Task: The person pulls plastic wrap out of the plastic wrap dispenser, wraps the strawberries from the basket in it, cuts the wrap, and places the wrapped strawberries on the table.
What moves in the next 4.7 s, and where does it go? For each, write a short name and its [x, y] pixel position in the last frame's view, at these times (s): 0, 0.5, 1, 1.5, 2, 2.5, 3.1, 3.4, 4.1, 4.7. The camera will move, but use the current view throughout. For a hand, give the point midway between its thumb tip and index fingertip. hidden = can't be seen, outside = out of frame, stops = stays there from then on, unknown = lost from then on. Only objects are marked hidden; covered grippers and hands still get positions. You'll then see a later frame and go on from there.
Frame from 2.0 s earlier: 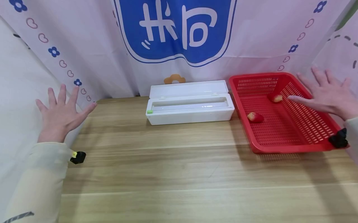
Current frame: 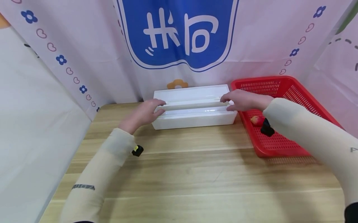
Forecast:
left hand: [161, 108] [165, 111] [165, 112] [166, 114] [165, 112] [165, 112] [161, 115] [162, 116] [162, 115] [159, 109]

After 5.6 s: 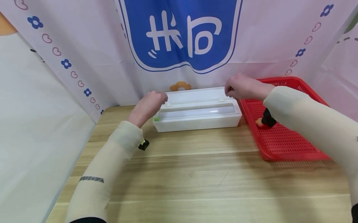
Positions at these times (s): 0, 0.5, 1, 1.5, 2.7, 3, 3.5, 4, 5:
clear plastic wrap sheet: [196, 104] [196, 101] [197, 98] [197, 95] [196, 85] [196, 83] [197, 79] [197, 80] [200, 111]
left hand: [160, 101] [158, 97] [156, 90] [155, 82] [149, 67] [148, 61] [145, 54] [143, 59] [145, 115]
right hand: [222, 96] [224, 89] [225, 82] [226, 75] [230, 55] [233, 49] [238, 41] [241, 47] [256, 107]

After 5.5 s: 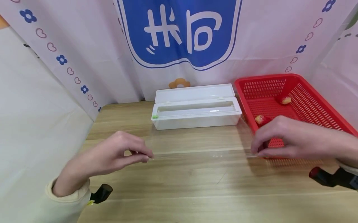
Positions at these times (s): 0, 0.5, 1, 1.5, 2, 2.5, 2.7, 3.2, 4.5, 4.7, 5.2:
clear plastic wrap sheet: [199, 136] [201, 146] [200, 149] stops
left hand: [146, 160] [155, 180] [160, 187] [163, 188] [163, 187] [163, 184] stops
right hand: [250, 156] [244, 180] [239, 184] [237, 186] [237, 185] [235, 183] [236, 183] [240, 183] [252, 113] [252, 116] [253, 119]

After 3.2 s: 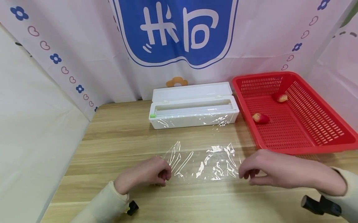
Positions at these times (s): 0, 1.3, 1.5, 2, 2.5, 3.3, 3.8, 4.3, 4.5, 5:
red strawberry with yellow end: [261, 118] [261, 118] [261, 118] [261, 117] [260, 118] [266, 110] [258, 113] [232, 131] [221, 139] [207, 153]
right hand: [239, 181] [249, 111] [249, 114] [251, 117] [251, 118] [258, 111] [252, 116] [225, 136] [214, 142] [199, 156]

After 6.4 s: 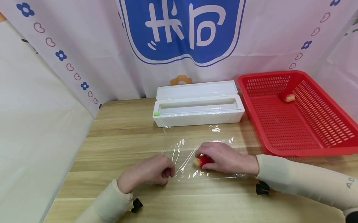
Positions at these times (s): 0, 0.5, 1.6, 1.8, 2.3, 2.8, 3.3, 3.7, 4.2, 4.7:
left hand: [161, 178] [164, 176] [167, 165] [167, 163] [166, 163] [161, 160] [169, 155] [192, 164] [197, 163] [196, 163]
right hand: [194, 162] [194, 164] [193, 167] [194, 167] [194, 163] [194, 161] [195, 157] [196, 154] [195, 155] [211, 162]

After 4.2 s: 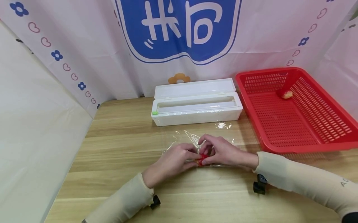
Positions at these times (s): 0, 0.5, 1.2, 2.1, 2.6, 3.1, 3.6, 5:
clear plastic wrap sheet: [198, 138] [201, 139] [200, 139] [200, 138] [200, 137] [200, 136] [200, 134] [199, 130]
red strawberry with yellow end: [202, 160] [203, 160] [203, 159] [202, 159] [201, 158] [202, 155] [201, 153] [199, 146]
left hand: [196, 162] [195, 161] [195, 161] [194, 159] [194, 157] [194, 153] [192, 151] [192, 146]
right hand: [194, 154] [211, 160] [222, 164] [221, 158] [202, 165] [197, 156] [195, 152] [196, 144]

